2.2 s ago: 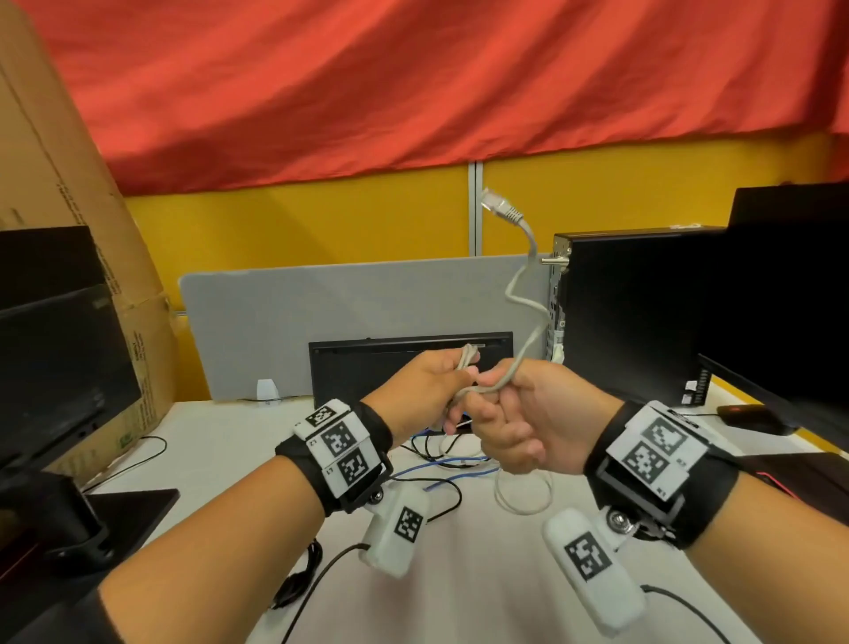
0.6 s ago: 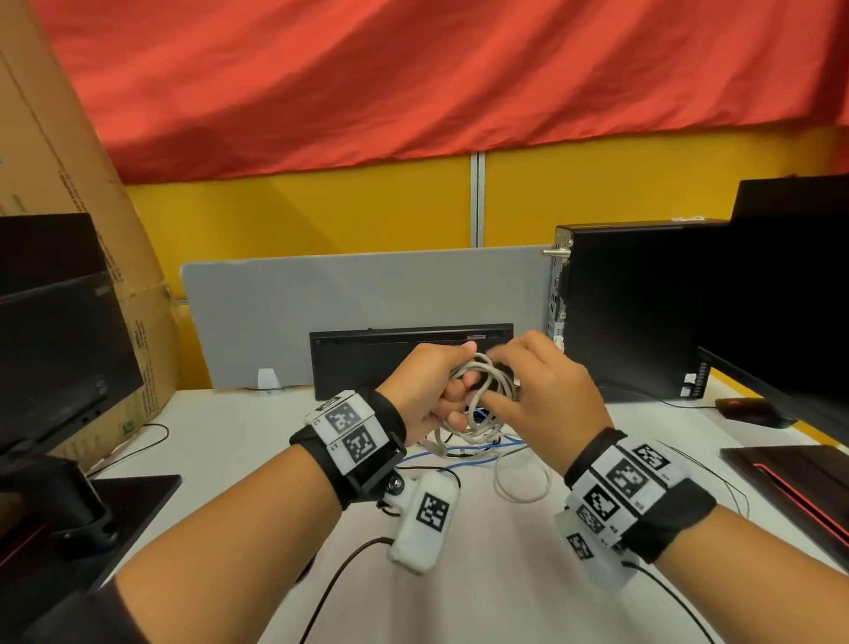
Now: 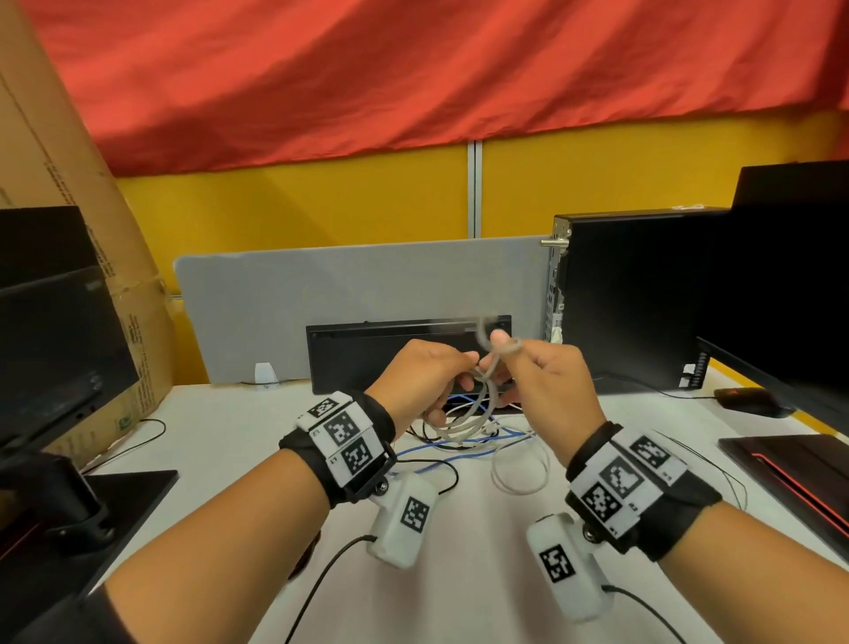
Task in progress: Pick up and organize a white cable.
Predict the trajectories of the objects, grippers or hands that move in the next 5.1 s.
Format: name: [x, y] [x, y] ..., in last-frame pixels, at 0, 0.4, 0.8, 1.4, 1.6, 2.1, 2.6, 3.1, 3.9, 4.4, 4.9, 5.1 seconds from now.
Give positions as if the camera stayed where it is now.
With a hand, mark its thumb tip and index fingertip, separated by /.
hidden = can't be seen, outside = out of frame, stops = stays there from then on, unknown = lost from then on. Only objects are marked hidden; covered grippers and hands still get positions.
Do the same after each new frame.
off-white ethernet cable: [472, 398] [452, 398] [439, 375] [471, 380] [479, 379] [471, 370] [481, 369] [475, 385] [466, 379] [451, 382] [456, 370] [446, 373]
left hand: [474, 353]/[476, 386] [447, 341]/[448, 375] [423, 328]/[428, 358] [443, 334]/[447, 362] [444, 335]/[452, 364] [425, 331]/[444, 358] [451, 330]/[473, 355] [476, 365]/[484, 377] [470, 359]/[480, 367] [468, 339]/[465, 361] [464, 332]/[442, 361] [451, 331]/[431, 362]
right hand: [496, 330]/[479, 364] [495, 345]/[469, 349] [485, 364]/[467, 352] [500, 378]/[479, 378] [478, 370]/[458, 355] [475, 369]/[476, 323] [487, 367]/[481, 317] [483, 376]/[469, 340] [487, 399]/[473, 392] [454, 373]/[452, 397] [481, 352]/[465, 375] [488, 357]/[477, 366]

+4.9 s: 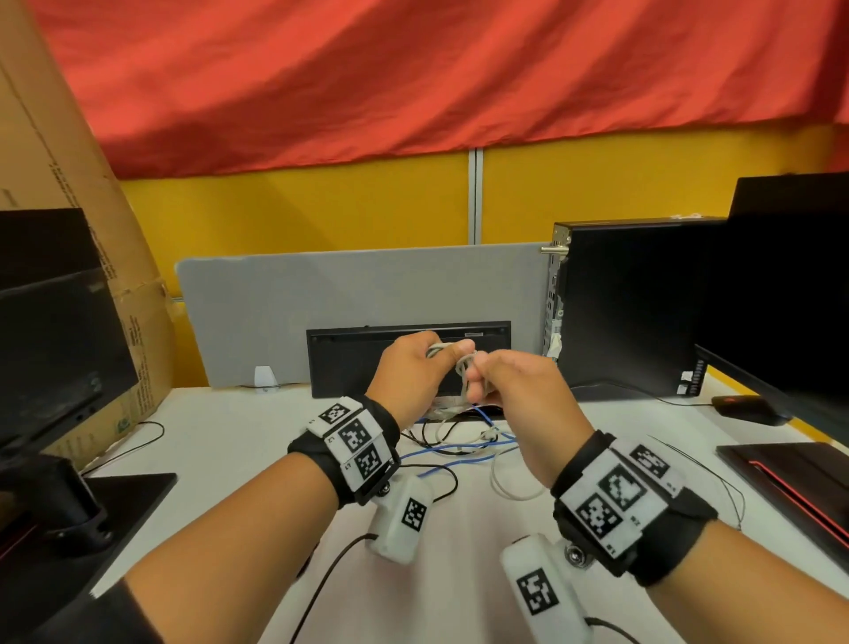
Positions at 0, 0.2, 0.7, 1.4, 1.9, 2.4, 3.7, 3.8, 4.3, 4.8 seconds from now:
off-white ethernet cable: [458, 374] [448, 378] [422, 370] [444, 371] [446, 372] [454, 385] [470, 408] [467, 407] [474, 399] [474, 407]
left hand: [466, 337]/[444, 366] [453, 336]/[433, 366] [412, 320]/[407, 344] [435, 317]/[430, 353] [444, 328]/[431, 364] [442, 332]/[431, 352] [456, 370]/[476, 391] [457, 378]/[475, 391] [460, 368]/[476, 376] [470, 375]/[485, 390]
right hand: [483, 357]/[467, 379] [489, 362]/[478, 371] [486, 402]/[483, 415] [526, 370]/[506, 363] [453, 391]/[459, 391] [494, 384]/[486, 387] [487, 389]/[475, 395] [481, 390]/[471, 396] [485, 397]/[474, 384] [482, 398]/[475, 360]

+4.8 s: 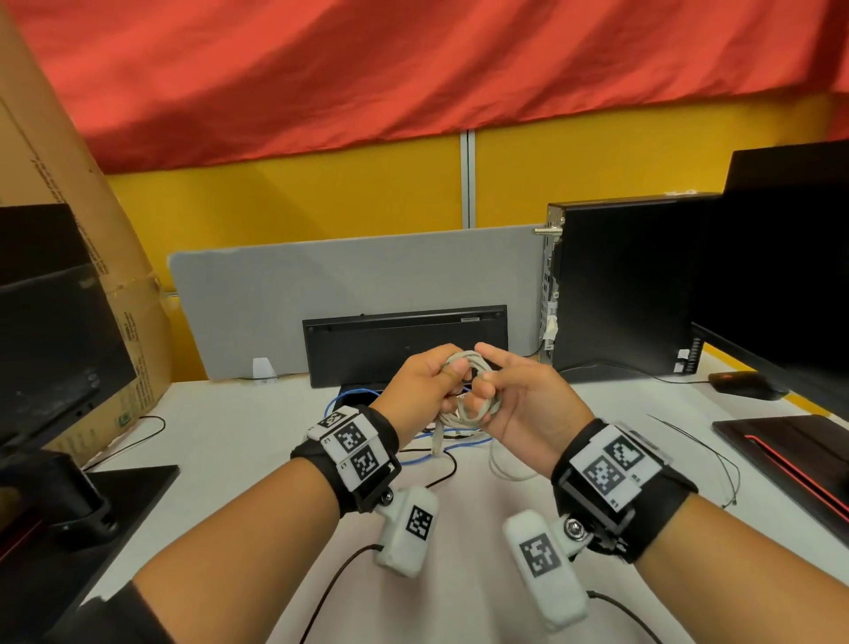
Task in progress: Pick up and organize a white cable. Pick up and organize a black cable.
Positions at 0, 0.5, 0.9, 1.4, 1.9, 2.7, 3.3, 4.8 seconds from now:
off-white ethernet cable: [468, 390] [471, 369] [433, 355] [423, 362] [411, 373] [339, 444] [288, 524] [322, 504]
thin black USB cable: [443, 451] [443, 451] [443, 451] [443, 451] [443, 451] [443, 451] [348, 460] [451, 288]
left hand: [464, 359]/[479, 373] [457, 341]/[471, 356] [410, 321]/[425, 336] [402, 330]/[421, 343] [392, 339]/[410, 349] [335, 420]/[352, 417] [291, 489]/[278, 490] [403, 279]/[405, 297]
right hand: [476, 381]/[468, 344] [457, 378]/[479, 307] [495, 364]/[483, 375] [434, 399]/[454, 420] [424, 432]/[457, 453] [373, 454]/[374, 467] [361, 492]/[375, 497] [498, 292]/[506, 309]

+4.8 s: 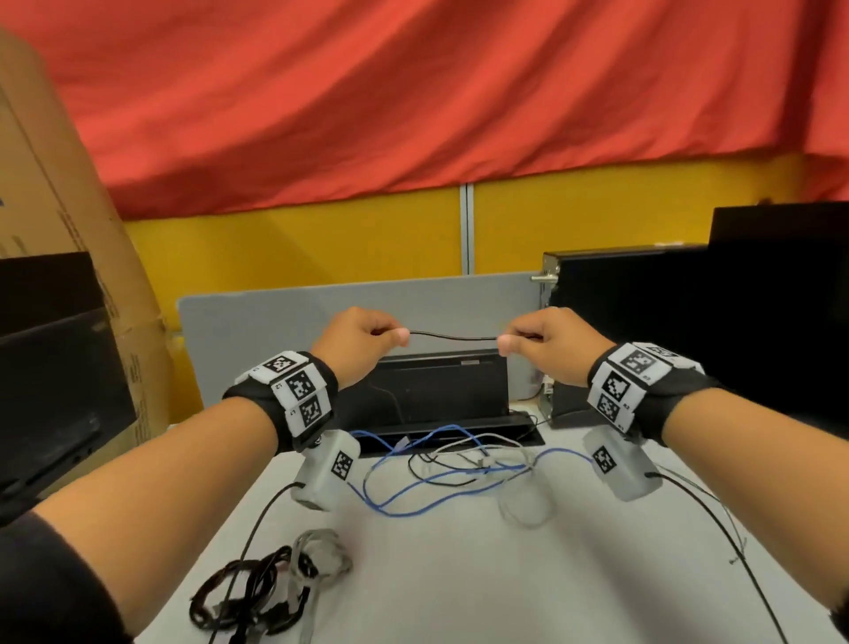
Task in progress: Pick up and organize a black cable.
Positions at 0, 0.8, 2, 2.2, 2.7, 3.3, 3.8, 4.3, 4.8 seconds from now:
thin black USB cable: [454, 337] [486, 323] [480, 344] [469, 338] [490, 331] [490, 353] [471, 356] [493, 341] [484, 354]
left hand: [407, 327]/[408, 344] [392, 309]/[397, 327] [409, 322]/[408, 343] [459, 328]/[455, 348] [406, 342]/[398, 366] [391, 328]/[383, 351] [474, 357]/[467, 378] [450, 368]/[448, 375] [437, 346]/[441, 347]
right hand: [498, 340]/[506, 356] [582, 349]/[578, 355] [572, 359]/[564, 363] [478, 338]/[461, 316] [580, 304]/[578, 321] [600, 375]/[599, 385] [463, 357]/[463, 366] [538, 324]/[534, 332] [530, 373]/[523, 387]

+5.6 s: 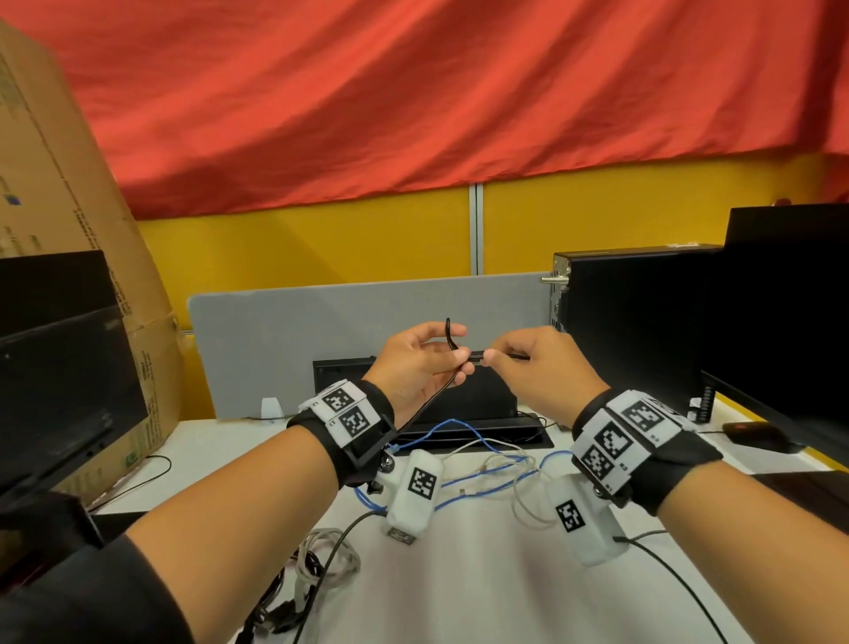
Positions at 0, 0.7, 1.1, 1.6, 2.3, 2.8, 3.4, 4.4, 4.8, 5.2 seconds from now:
thin black USB cable: [471, 356] [467, 342] [501, 335] [495, 340] [495, 354] [527, 388] [441, 426] [479, 438] [445, 455] [464, 475]
left hand: [463, 357]/[465, 332] [456, 362]/[455, 354] [443, 344]/[444, 365] [438, 359]/[431, 363] [376, 370]/[366, 379] [424, 376]/[393, 397] [392, 355]/[384, 323] [479, 427]/[513, 429] [448, 416]/[447, 393] [462, 476]/[497, 472]
right hand: [487, 348]/[487, 369] [495, 342]/[490, 366] [559, 317]/[555, 346] [561, 312]/[559, 336] [613, 330]/[612, 353] [632, 378]/[632, 403] [529, 508]/[536, 535] [503, 436]/[514, 475] [463, 490]/[492, 528] [482, 449]/[497, 473]

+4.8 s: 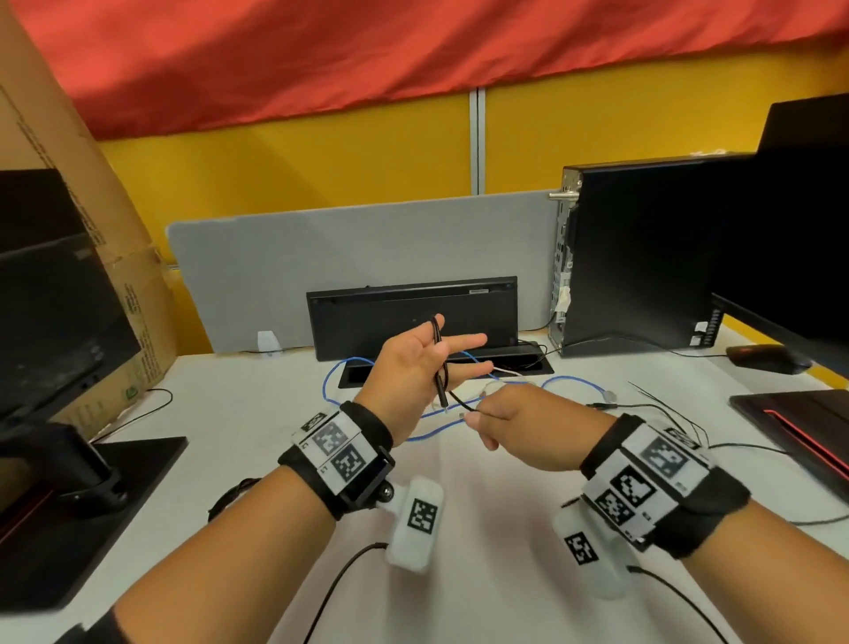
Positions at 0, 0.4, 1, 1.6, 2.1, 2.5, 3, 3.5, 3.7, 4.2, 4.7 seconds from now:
thin black USB cable: [443, 378] [463, 397] [471, 374] [434, 357] [460, 362] [502, 341] [498, 303] [405, 294] [371, 305] [405, 348] [444, 338]
left hand: [445, 339]/[445, 317] [460, 398]/[497, 393] [454, 356]/[492, 357] [413, 304]/[429, 301] [462, 355]/[469, 334] [427, 361]/[438, 372] [432, 357]/[451, 385] [368, 267]/[413, 264] [352, 271]/[381, 264] [414, 335]/[433, 339] [430, 313]/[466, 312]
right hand: [462, 411]/[491, 447] [481, 370]/[497, 393] [582, 357]/[560, 351] [460, 403]/[488, 417] [492, 353]/[496, 357] [618, 314]/[604, 317] [574, 235]/[567, 245] [493, 329]/[496, 350] [445, 385]/[459, 409] [424, 347]/[445, 375] [467, 312]/[466, 342]

